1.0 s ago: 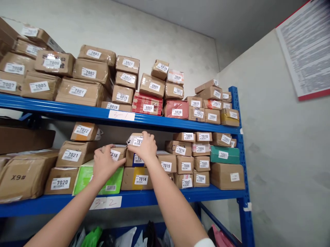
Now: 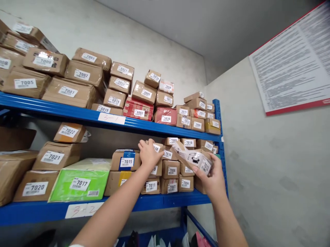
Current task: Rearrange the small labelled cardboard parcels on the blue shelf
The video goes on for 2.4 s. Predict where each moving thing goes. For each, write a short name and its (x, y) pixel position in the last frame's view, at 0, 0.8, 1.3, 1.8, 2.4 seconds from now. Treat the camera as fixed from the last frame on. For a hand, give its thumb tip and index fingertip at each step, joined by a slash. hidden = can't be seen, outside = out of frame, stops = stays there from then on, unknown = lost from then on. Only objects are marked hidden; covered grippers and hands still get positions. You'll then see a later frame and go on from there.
brown and white printed parcel 7012: (193, 157) (154, 138) stops
small brown parcel 7018: (157, 149) (154, 153) (155, 156) (152, 152) (152, 152)
bright green box 7017: (81, 181) (81, 181) (81, 181) (90, 179) (86, 179)
left hand: (161, 149)/(153, 142) (155, 154)/(142, 141) (160, 159)/(146, 141) (91, 187)/(92, 164) (87, 191)/(90, 168)
right hand: (191, 164)/(203, 153) (149, 142)/(161, 131) (150, 141)/(165, 130) (119, 173)/(124, 152) (123, 176)/(130, 162)

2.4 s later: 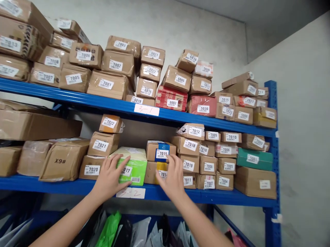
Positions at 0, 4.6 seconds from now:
bright green box 7017: (129, 167) (160, 150)
brown parcel with blue tape 7015: (160, 152) (163, 131)
left hand: (129, 177)/(129, 157) (136, 151)/(132, 140)
right hand: (159, 167)/(165, 154) (166, 139)/(167, 122)

